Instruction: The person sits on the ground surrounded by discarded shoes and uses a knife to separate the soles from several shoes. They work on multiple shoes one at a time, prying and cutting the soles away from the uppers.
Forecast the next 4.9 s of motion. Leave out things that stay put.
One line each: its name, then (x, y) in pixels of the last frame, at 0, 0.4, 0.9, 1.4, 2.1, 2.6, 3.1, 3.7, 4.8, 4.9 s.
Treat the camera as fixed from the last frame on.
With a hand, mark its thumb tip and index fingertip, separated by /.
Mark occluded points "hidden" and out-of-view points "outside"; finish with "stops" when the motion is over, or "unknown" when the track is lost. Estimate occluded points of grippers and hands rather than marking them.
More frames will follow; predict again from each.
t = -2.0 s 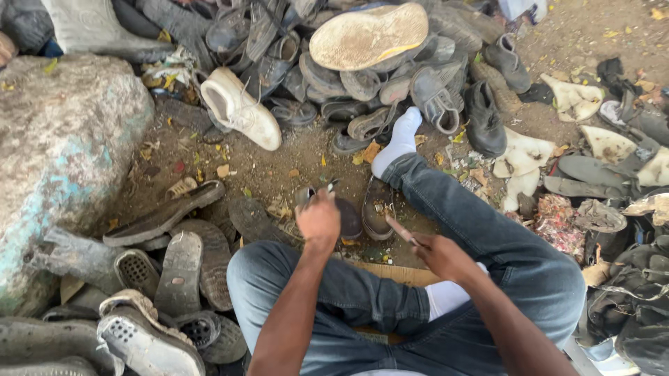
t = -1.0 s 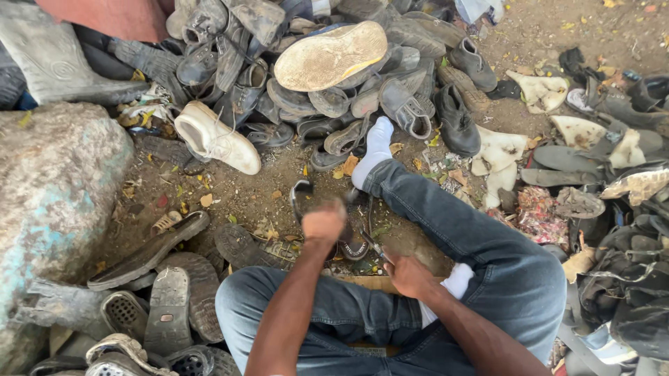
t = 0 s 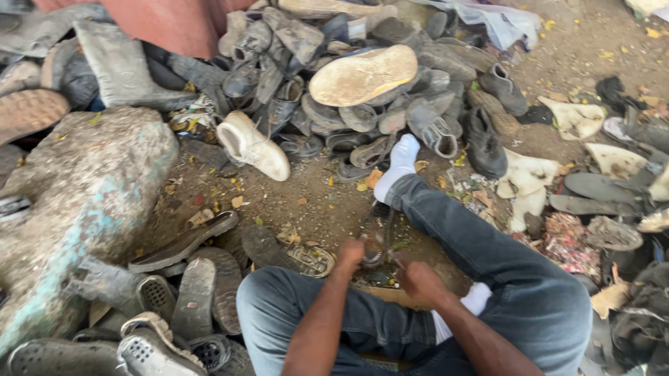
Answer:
knife with blue handle: (397, 261) (406, 234) (394, 246) (364, 214) (118, 278) (92, 300) (133, 257) (114, 224) (158, 197) (136, 259)
dark brown shoe sole: (376, 232) (305, 229) hidden hidden hidden hidden hidden hidden hidden hidden
white lace-up shoe (upper): (253, 146) (253, 146) (253, 146) (303, 180) (320, 194) (326, 193) stops
left hand: (369, 228)/(359, 241) (295, 254)/(299, 247) (264, 177)/(254, 172) (309, 179)/(301, 175) (315, 193)/(316, 196) (326, 194)/(326, 199) (321, 198)/(324, 203) (321, 199)/(324, 202) (319, 199)/(322, 199) (319, 197)/(322, 198)
right hand: (400, 270)/(401, 266) (414, 256)/(416, 236) (405, 264)/(407, 251) (369, 235)/(372, 220) (153, 251)/(139, 257) (146, 280)/(119, 278) (163, 260)/(165, 266) (134, 228)/(140, 238) (165, 213)/(159, 205) (163, 241)/(155, 228)

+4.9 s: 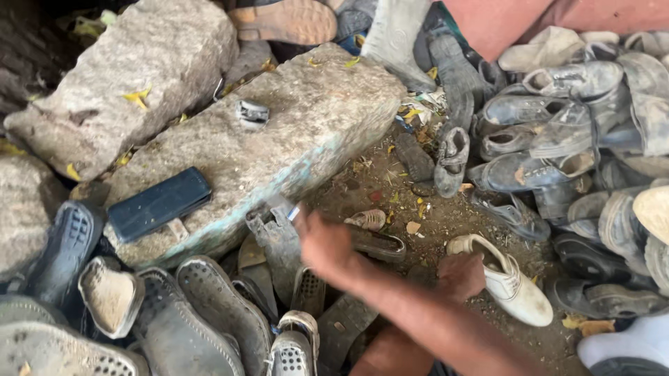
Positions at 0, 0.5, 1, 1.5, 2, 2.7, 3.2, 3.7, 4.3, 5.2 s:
knife with blue handle: (286, 210) (249, 240) (545, 362) outside outside (512, 364) (503, 354) (494, 352) outside outside
white lace-up shoe (upper): (504, 280) (503, 279) (495, 293) (512, 328) (525, 329) (519, 324) (518, 325) (523, 329) (526, 345) (545, 372)
left hand: (474, 270)/(472, 268) (480, 266)/(477, 265) (492, 292)/(488, 287) (505, 345)/(501, 342) (500, 347)/(499, 339) (489, 339)/(488, 330) (490, 335)/(483, 328) (496, 341)/(492, 332) (513, 361)/(511, 349) outside
right hand: (318, 211)/(317, 192) (300, 257)/(292, 239) outside/(529, 374) outside outside outside outside/(509, 365) (491, 359)/(479, 361) outside outside

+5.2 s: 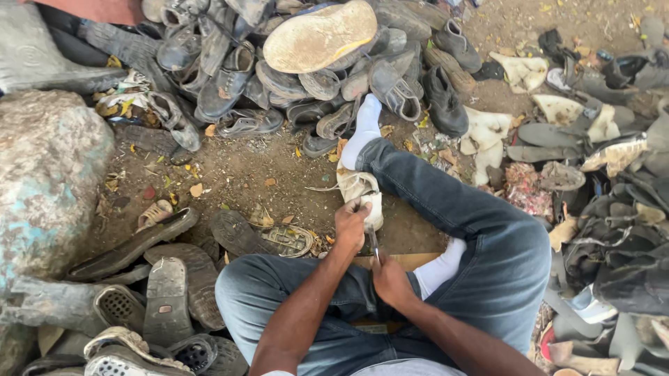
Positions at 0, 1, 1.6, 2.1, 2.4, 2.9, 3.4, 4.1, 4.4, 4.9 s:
knife with blue handle: (373, 243) (366, 248) (375, 217) (365, 203) (364, 214) (351, 216) (369, 226) (373, 202) (360, 197) (361, 211)
white lace-up shoe (upper): (360, 195) (357, 197) (326, 197) (315, 198) (314, 201) (316, 198) (320, 206) (339, 206) stops
left hand: (371, 203)/(371, 199) (347, 229)/(354, 223) (374, 196)/(367, 192) (356, 179)/(356, 176) (353, 180)/(353, 173) (340, 172)/(338, 166) (359, 182)/(349, 181) (354, 190)/(346, 186) (355, 195)/(351, 191) (354, 197)/(351, 191)
right hand: (371, 253)/(371, 252) (366, 256)/(362, 259) (376, 227)/(375, 232) (363, 210)/(362, 204) (363, 219)/(362, 219) (351, 227)/(350, 227) (370, 231)/(373, 231) (381, 216)/(382, 212) (355, 199)/(355, 195) (359, 217)/(365, 219)

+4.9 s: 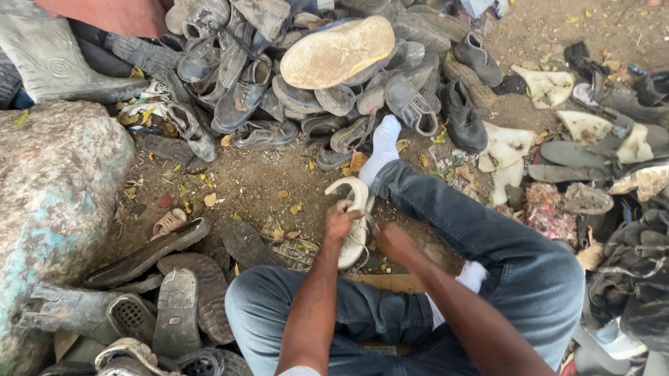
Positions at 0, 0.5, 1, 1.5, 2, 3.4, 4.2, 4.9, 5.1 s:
knife with blue handle: (373, 225) (359, 244) (369, 230) (370, 247) (364, 270) (379, 238) (370, 213) (367, 213) (362, 207)
white lace-up shoe (upper): (352, 220) (339, 216) (342, 217) (337, 217) (334, 214) (358, 192) (318, 200) (323, 221) (322, 224)
white shoe sole: hidden (363, 215) (362, 212) (359, 214) (357, 220) (376, 219) (367, 200) stops
left hand: (366, 210)/(363, 204) (349, 204)/(341, 188) (350, 201)/(347, 188) (343, 199)/(339, 183) (342, 196)/(338, 185) (375, 211)/(373, 222) (324, 209)/(312, 188) (344, 195)/(337, 200) (346, 196)/(340, 202)
right hand: (371, 231)/(377, 233) (370, 257)/(370, 253) (370, 236)/(372, 235) (371, 254)/(371, 251) (366, 281)/(370, 279) (376, 253)/(378, 256) (371, 227)/(373, 212) (371, 225)/(367, 199) (364, 218)/(363, 207)

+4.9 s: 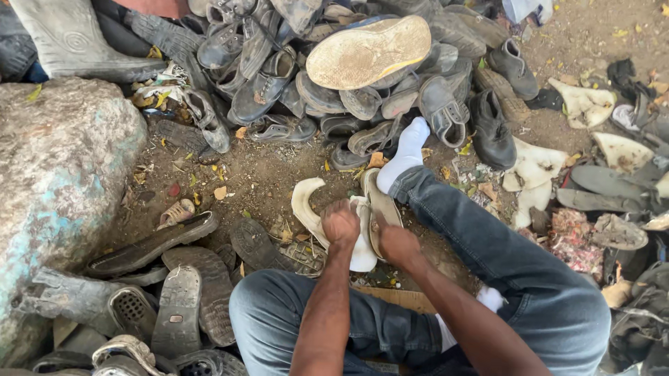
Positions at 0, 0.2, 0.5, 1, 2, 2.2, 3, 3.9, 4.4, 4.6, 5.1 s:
knife with blue handle: (378, 219) (373, 212) (384, 252) (396, 254) (400, 244) (397, 235) (389, 239) (418, 231) (381, 233) (378, 251) (440, 194)
white lace-up shoe (upper): (332, 222) (331, 226) (326, 231) (336, 250) (357, 243) (357, 237) (485, 185) hidden hidden hidden hidden
white shoe sole: (384, 209) (384, 209) (384, 209) (384, 209) (384, 209) (384, 209) (384, 209) (357, 225) hidden hidden hidden
navy sneaker with cream sole: (368, 53) (368, 53) (368, 53) (368, 53) (368, 53) (368, 53) (368, 53) (368, 53) (368, 53) (367, 54) (346, 212)
left hand: (357, 198)/(349, 202) (358, 200)/(351, 205) (348, 199)/(343, 206) (350, 219)/(343, 223) (383, 216)/(359, 207) (379, 210)/(362, 208) (552, 222)/(537, 204) (340, 217)/(340, 213) (305, 181)/(293, 158) (324, 68)/(316, 64) (372, 240)/(370, 224)
right hand: (381, 232)/(379, 204) (375, 224)/(375, 212) (390, 263)/(381, 235) (403, 274)/(404, 268) (405, 253)/(408, 254) (397, 242)/(396, 228) (392, 257)/(398, 259) (425, 252)/(427, 232) (398, 259)/(396, 240) (387, 265)/(386, 245) (432, 221)/(442, 200)

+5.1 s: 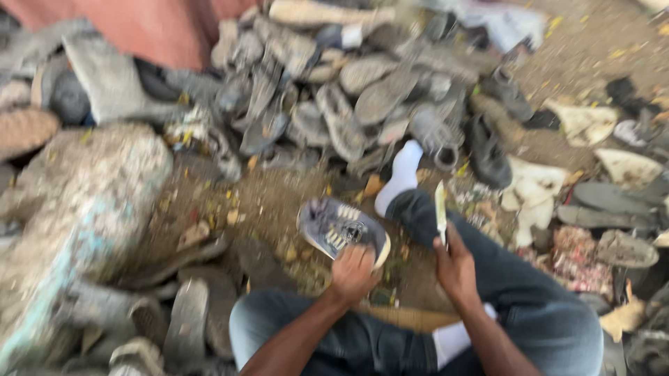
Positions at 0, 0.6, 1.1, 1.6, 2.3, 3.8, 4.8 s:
knife with blue handle: (441, 214) (419, 225) (410, 235) (402, 252) (388, 255) (378, 246) (384, 282)
navy sneaker with cream sole: (343, 232) (344, 238) (363, 228) (373, 217) (374, 228) (378, 229) (381, 231)
left hand: (375, 261)/(372, 245) (328, 228)/(325, 219) (350, 245)/(343, 232) (364, 229)/(362, 219) (362, 255)/(362, 250) (370, 258)/(370, 250) (370, 253)/(373, 247)
right hand: (434, 241)/(444, 221) (421, 249)/(429, 226) (415, 264)/(421, 235) (409, 273)/(412, 255) (403, 279)/(402, 258) (391, 273)/(390, 262) (384, 287)/(383, 283)

